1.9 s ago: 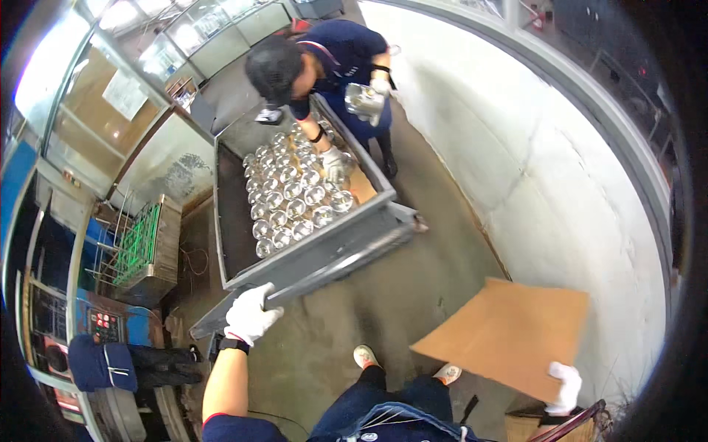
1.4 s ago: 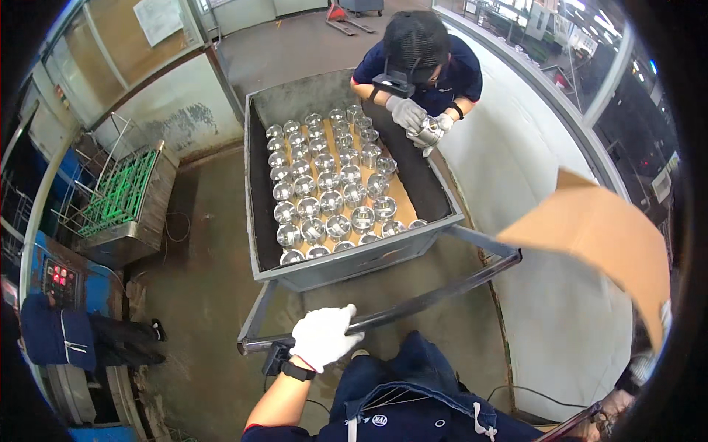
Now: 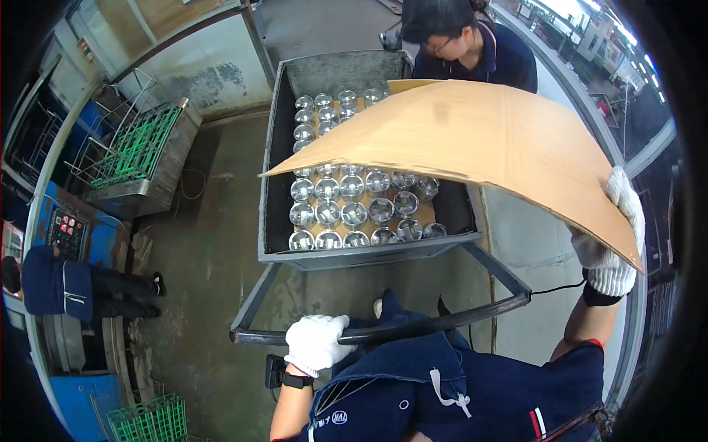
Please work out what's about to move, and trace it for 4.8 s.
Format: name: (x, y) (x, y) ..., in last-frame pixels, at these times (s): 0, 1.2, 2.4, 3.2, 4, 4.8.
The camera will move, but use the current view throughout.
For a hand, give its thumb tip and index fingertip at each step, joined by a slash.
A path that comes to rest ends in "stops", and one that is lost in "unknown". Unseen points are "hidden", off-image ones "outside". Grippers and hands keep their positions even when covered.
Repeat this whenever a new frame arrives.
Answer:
brown cardboard sheet: (476, 138) (364, 160) (361, 137) stops
left hand: (352, 343)/(345, 326) (343, 326)/(341, 333) (181, 383)/(157, 369) (41, 340)/(41, 337) (110, 289)/(109, 282) (113, 260)/(109, 259)
right hand: (610, 195)/(606, 174) (416, 197)/(421, 198) (376, 306)/(395, 300) (146, 308)/(153, 301) (112, 229)/(128, 203) (124, 163)/(130, 170)

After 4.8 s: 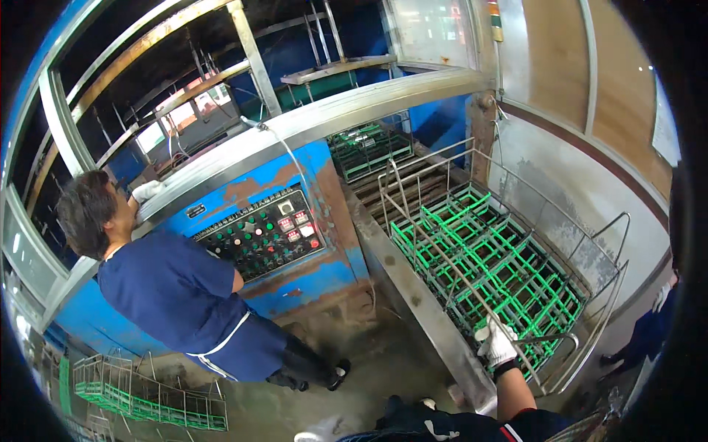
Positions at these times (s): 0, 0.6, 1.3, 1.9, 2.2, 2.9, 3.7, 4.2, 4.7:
empty wire basket with green grid: (487, 271) (489, 277) (490, 293) (483, 348) (472, 384) outside outside outside outside
left hand: (343, 431)/(334, 412) (431, 354)/(408, 325) (470, 281)/(459, 290) (450, 385)/(462, 377) outside/(428, 438) outside outside outside outside
right hand: (489, 316)/(483, 331) (485, 341)/(479, 350) (585, 367)/(577, 364) (584, 433)/(579, 439) unknown

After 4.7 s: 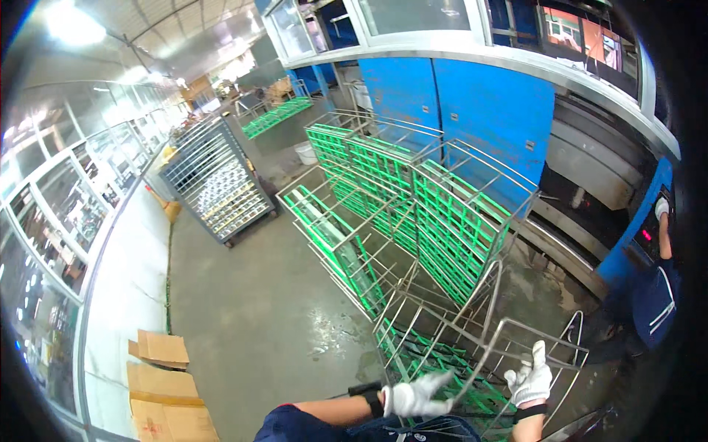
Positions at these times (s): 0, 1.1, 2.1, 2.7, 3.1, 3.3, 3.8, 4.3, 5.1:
empty wire basket with green grid: (459, 370) (435, 358) (426, 314) (425, 289) (429, 287) (424, 294) (435, 313) stops
left hand: (448, 407)/(451, 371) (359, 359)/(358, 345) (362, 286)/(348, 259) (384, 280)/(378, 261) (384, 278)/(378, 261) (382, 273)/(374, 261) (409, 381)/(416, 364) (481, 426)/(485, 417) outside
right hand: (544, 341)/(529, 354) (421, 338)/(417, 342) (484, 354)/(478, 364) (488, 313)/(490, 326) (486, 314)/(493, 328) (458, 365)/(468, 365) outside outside unknown

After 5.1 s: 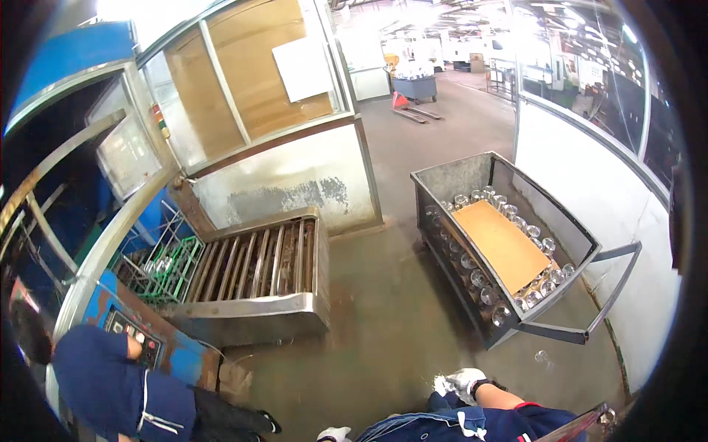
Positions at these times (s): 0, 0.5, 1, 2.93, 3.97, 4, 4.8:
left hand: (357, 430)/(354, 427) (364, 386)/(357, 392) (379, 350)/(373, 357) (396, 313)/(400, 322) (383, 311)/(384, 319) (382, 311)/(384, 320) (384, 316)/(380, 327)
right hand: (451, 381)/(453, 381) (455, 313)/(457, 314) (453, 259)/(454, 265) (359, 240)/(357, 244) (408, 256)/(410, 256) (408, 257)/(410, 257) (396, 256)/(399, 256)

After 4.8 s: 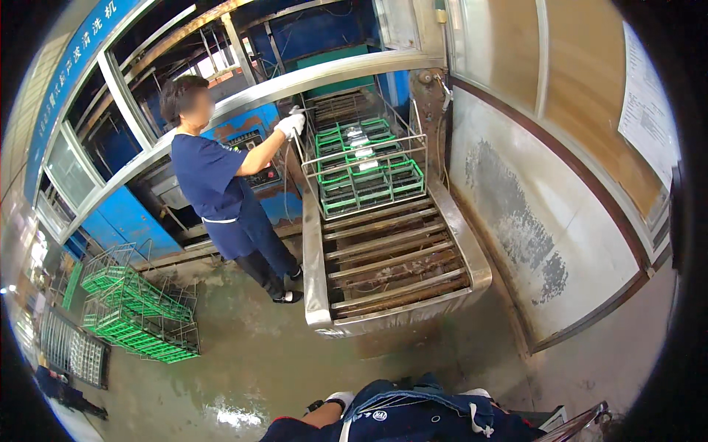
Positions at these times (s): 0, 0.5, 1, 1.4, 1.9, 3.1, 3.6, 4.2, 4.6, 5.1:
wire basket with green grid holding pistons: (363, 164) (363, 164) (363, 164) (363, 164) (363, 164) (387, 168) (390, 169) (393, 153) (393, 150) (399, 144)
left hand: (360, 395)/(353, 390) (358, 397)/(352, 395) (377, 339)/(370, 333) (418, 318)/(377, 292) (427, 262)/(392, 243) (417, 182)/(410, 179) (411, 189)/(404, 190) (419, 195)/(414, 196) (424, 200)/(422, 196) (435, 200)/(427, 195)
right hand: (451, 400)/(457, 400) (452, 403)/(459, 404) (455, 407)/(461, 406) (467, 407)/(471, 406) (515, 362)/(513, 366) (531, 256)/(529, 262) (517, 224)/(513, 227) (473, 147)/(475, 148) (442, 102)/(444, 100) (436, 95)/(436, 96)

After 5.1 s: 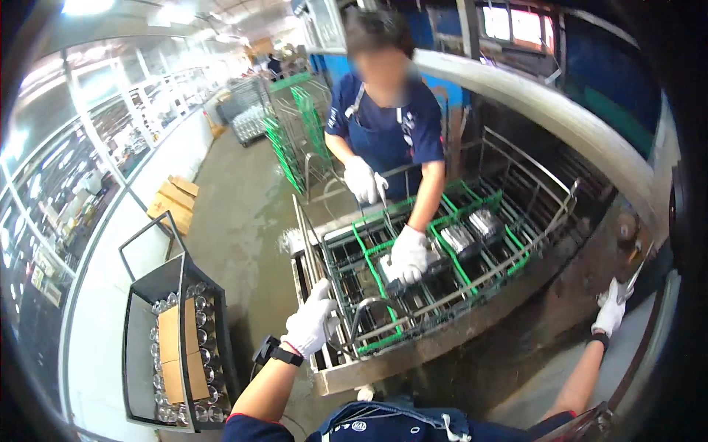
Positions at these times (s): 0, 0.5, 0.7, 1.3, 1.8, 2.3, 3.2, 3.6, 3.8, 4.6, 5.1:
wire basket with green grid holding pistons: (426, 260) (415, 265) (406, 263) (429, 250) stops
metal air blow gun: (627, 285) (482, 355) (469, 318) (472, 275) (482, 262) (430, 304) (459, 329) (454, 322) (456, 327) (459, 314) (474, 340)
silver piston: (398, 269) (398, 269) (398, 269) (398, 269) (398, 269) (398, 269) (398, 263) (397, 272) (395, 273) (395, 258) (393, 251)
left hand: (335, 320)/(334, 309) (342, 320)/(339, 311) (343, 319)/(339, 311) (325, 311)/(316, 290) (327, 311)/(318, 288) (322, 318)/(327, 301) (403, 260)/(396, 257) (401, 269)/(396, 257) (395, 269)/(394, 259) (397, 257)/(396, 242) (379, 245)/(391, 247)
right hand: (615, 283)/(616, 284) (471, 357)/(469, 357) (452, 325)/(455, 319) (462, 272)/(465, 276) (474, 252)/(482, 254) (422, 311)/(427, 307) (445, 354)/(449, 339) (446, 344)/(440, 332) (447, 356)/(441, 337) (442, 321)/(445, 328) (457, 356)/(458, 358)

